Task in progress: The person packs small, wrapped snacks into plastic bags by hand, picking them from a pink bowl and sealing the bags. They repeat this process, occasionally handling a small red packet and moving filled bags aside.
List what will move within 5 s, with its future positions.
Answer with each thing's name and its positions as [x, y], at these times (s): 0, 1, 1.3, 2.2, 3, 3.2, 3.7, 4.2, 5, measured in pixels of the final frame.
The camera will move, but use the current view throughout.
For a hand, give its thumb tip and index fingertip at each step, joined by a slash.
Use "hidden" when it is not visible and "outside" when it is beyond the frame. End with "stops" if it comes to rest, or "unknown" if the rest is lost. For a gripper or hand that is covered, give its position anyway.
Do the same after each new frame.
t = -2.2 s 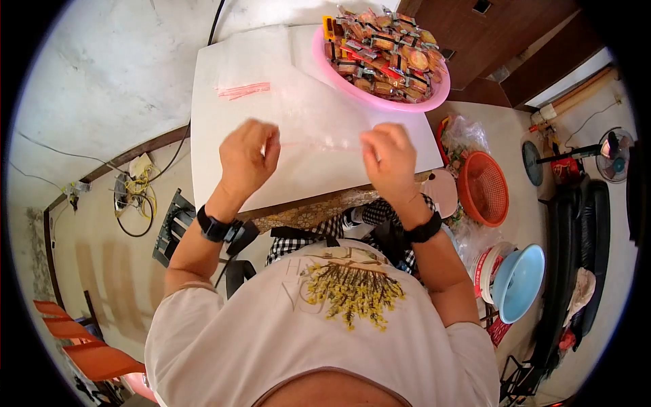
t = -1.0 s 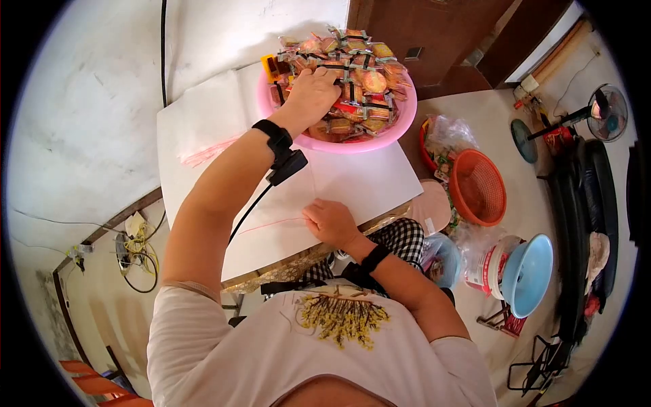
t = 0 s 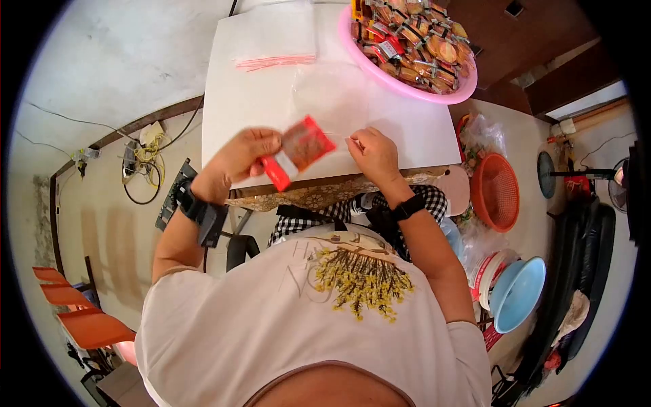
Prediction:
clear zip bag: [325, 102] [325, 108] [331, 108] [329, 119] [332, 118] [333, 114] [323, 109] [309, 105] [321, 106]
red-edged dark snack packet: [301, 149] [314, 98] [310, 85] [310, 92] stops
yellow snack packet: [357, 8] [357, 8] [357, 8] [357, 8] [355, 8] [354, 10] [299, 20] [300, 158] [339, 88]
left hand: [277, 138]/[285, 145] [319, 147]/[324, 134] [325, 132]/[328, 116] [376, 35]/[371, 28] [351, 6]/[345, 4] [356, 4]/[346, 2] [284, 18]/[289, 23] [278, 154]/[289, 151] [325, 153]/[336, 140]
right hand: [350, 140]/[356, 142] [333, 151]/[337, 149] [340, 155]/[344, 154] [350, 150]/[358, 151] [350, 151]/[356, 152] [350, 149]/[356, 150] [348, 147]/[352, 148] [337, 144]/[340, 142] [338, 148]/[342, 146]

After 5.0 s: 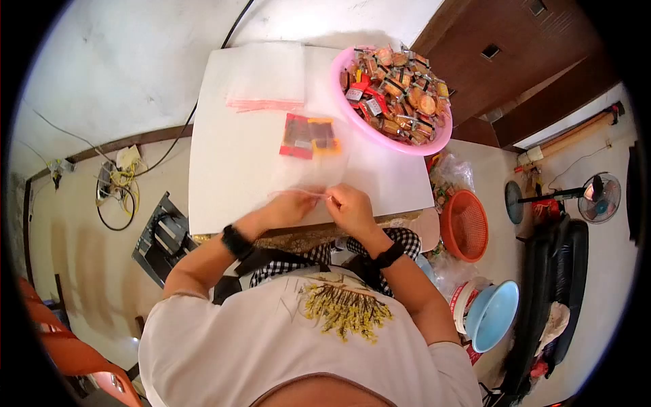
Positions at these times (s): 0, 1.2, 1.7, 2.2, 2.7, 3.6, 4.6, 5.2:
clear zip bag: [311, 158] [312, 166] [310, 167] [310, 168] [314, 165] [319, 174] [309, 159] [320, 156]
clear-wrapped biscuit with black stripe: hidden hidden hidden hidden [287, 105] hidden [269, 135] [269, 135]
small red-ended snack packet: hidden hidden hidden hidden hidden hidden [298, 220] [334, 135]
left hand: [312, 202]/[322, 189] [365, 34]/[358, 35] [351, 69]/[361, 56] [325, 76]/[328, 71] [287, 94]/[297, 95] [355, 101]/[350, 96] [288, 217]/[294, 217] [332, 152]/[336, 143]

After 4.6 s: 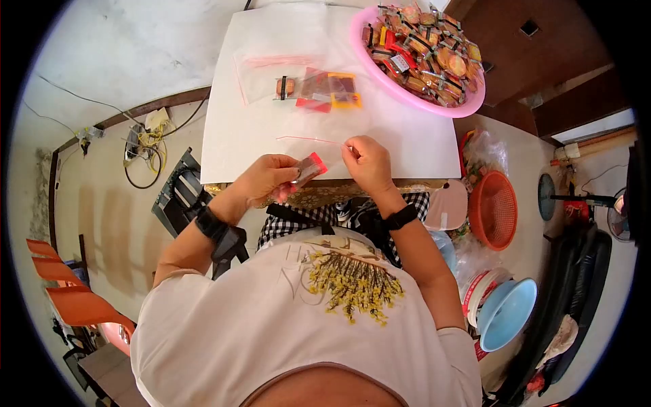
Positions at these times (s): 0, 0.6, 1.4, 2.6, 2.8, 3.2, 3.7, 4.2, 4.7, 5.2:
clear zip bag: [322, 110] [332, 105] [332, 118] [330, 116] [332, 112] [332, 109] [329, 107] [332, 113] [335, 122] [343, 119]
small red-ended snack packet: [305, 171] [355, 90] [366, 94] stops
yellow snack packet: [384, 37] [384, 37] [383, 37] [308, 71] [285, 132] [312, 161] [340, 91] [348, 93] stops
left hand: [295, 168]/[303, 168] [352, 107]/[358, 99] [380, 35]/[385, 39] [284, 72]/[290, 76] [261, 129]/[275, 123] [289, 163]/[301, 156] [341, 105]/[347, 102] [326, 176]/[334, 180] [390, 53]/[383, 46] [383, 41]/[383, 43]

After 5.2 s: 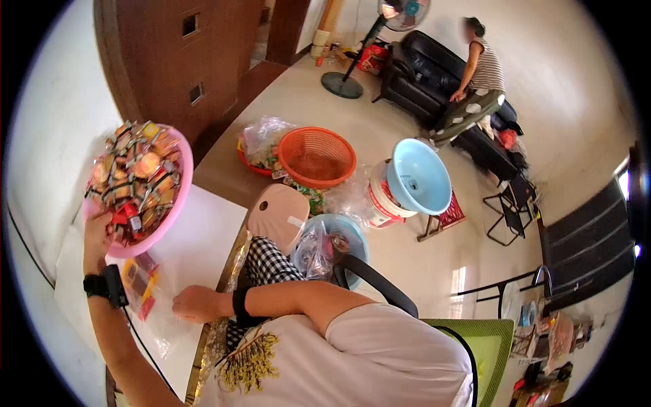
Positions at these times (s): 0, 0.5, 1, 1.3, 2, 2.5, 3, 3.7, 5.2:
clear zip bag: [155, 298] [157, 302] [144, 310] [139, 315] [140, 319] [142, 309] [154, 305] [146, 309] [143, 298]
red and orange snack packet: hidden [98, 240] [192, 367] [175, 342] [129, 302] [128, 294] stops
small red-ended snack packet: hidden hidden [134, 214] [134, 214] [134, 214] [134, 214] [134, 214] [124, 330] [124, 288]
left hand: [110, 213]/[111, 215] [81, 255]/[86, 251] [174, 380]/[176, 377] [168, 360]/[170, 351] [158, 323]/[145, 314] [185, 338]/[180, 329] [113, 217]/[116, 209] [127, 335]/[121, 334] [166, 342]/[165, 332]
right hand: [184, 318]/[185, 312] [187, 313]/[189, 310] [175, 317]/[176, 313] [171, 320]/[170, 317] [176, 334]/[176, 333] [178, 324]/[181, 320] [181, 315]/[184, 310] [178, 315]/[183, 310] [174, 305]/[177, 302]

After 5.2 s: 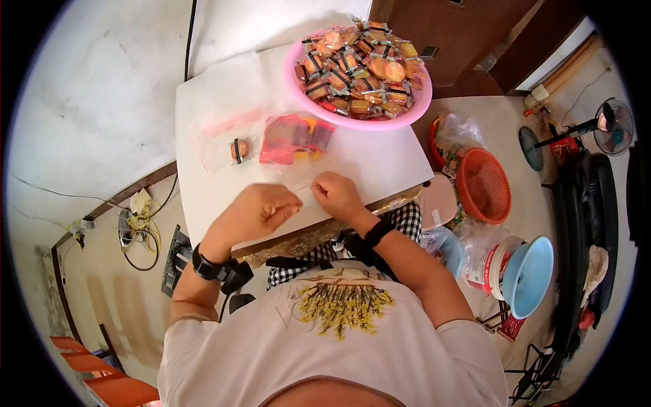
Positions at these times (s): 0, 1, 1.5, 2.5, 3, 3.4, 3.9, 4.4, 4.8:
clear zip bag: [292, 157] [301, 161] [294, 161] [284, 155] [286, 157] [292, 155] [293, 150] [287, 169] [287, 179]
small red-ended snack packet: [334, 107] [339, 106] [292, 116] [290, 205] [289, 198] [296, 168] [269, 190] [286, 213] [287, 203]
left hand: [290, 208]/[299, 200] [338, 115]/[336, 93] [275, 118]/[281, 122] [277, 206]/[277, 209] [279, 200]/[280, 204] [301, 167]/[302, 169] [257, 195]/[258, 197] [267, 207]/[277, 207] [275, 201]/[287, 201]
right hand: [314, 186]/[319, 187] [315, 188]/[320, 188] [314, 187]/[319, 188] [317, 183]/[317, 178] [316, 190]/[317, 187] [315, 190]/[315, 188] [333, 166]/[335, 164] [307, 206]/[313, 206] [295, 228]/[300, 225]

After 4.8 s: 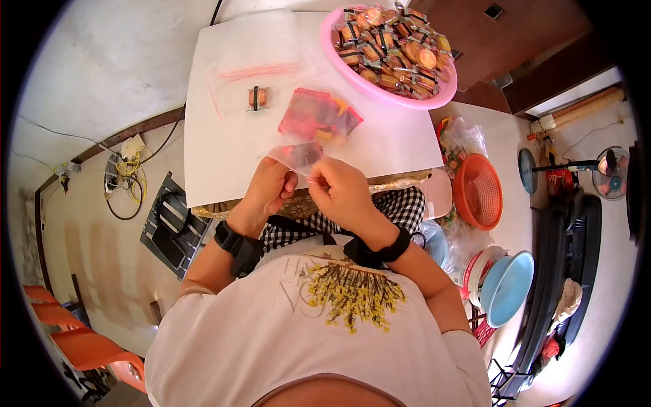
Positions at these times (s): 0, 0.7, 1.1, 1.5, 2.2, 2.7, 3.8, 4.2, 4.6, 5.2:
clear zip bag: [315, 127] [331, 139] [334, 138] [335, 138] [331, 138] [330, 141] [329, 129] [328, 132] [325, 133] [335, 138]
red and orange snack packet: [300, 113] [300, 113] [300, 113] [300, 113] [300, 113] [300, 113] [320, 111] [322, 113] [318, 115] hidden
small red-ended snack packet: [304, 156] [326, 146] [338, 135] [345, 136] hidden hidden hidden hidden hidden hidden
clear-wrapped round biscuit: hidden hidden hidden hidden hidden hidden [412, 51] [409, 52] [380, 37] [366, 44]
left hand: [293, 151]/[305, 154] [320, 148]/[329, 141] [331, 141]/[336, 138] [340, 144]/[347, 139] [351, 171]/[357, 163] [340, 191]/[349, 182] [402, 43]/[399, 43] [399, 42]/[393, 44] [372, 29]/[367, 30] [427, 77]/[441, 76]
right hand: [313, 181]/[320, 177] [316, 181]/[323, 180] [319, 181]/[328, 180] [322, 181]/[329, 181] [340, 189]/[347, 187] [341, 192]/[345, 189] [335, 172]/[336, 168] stops

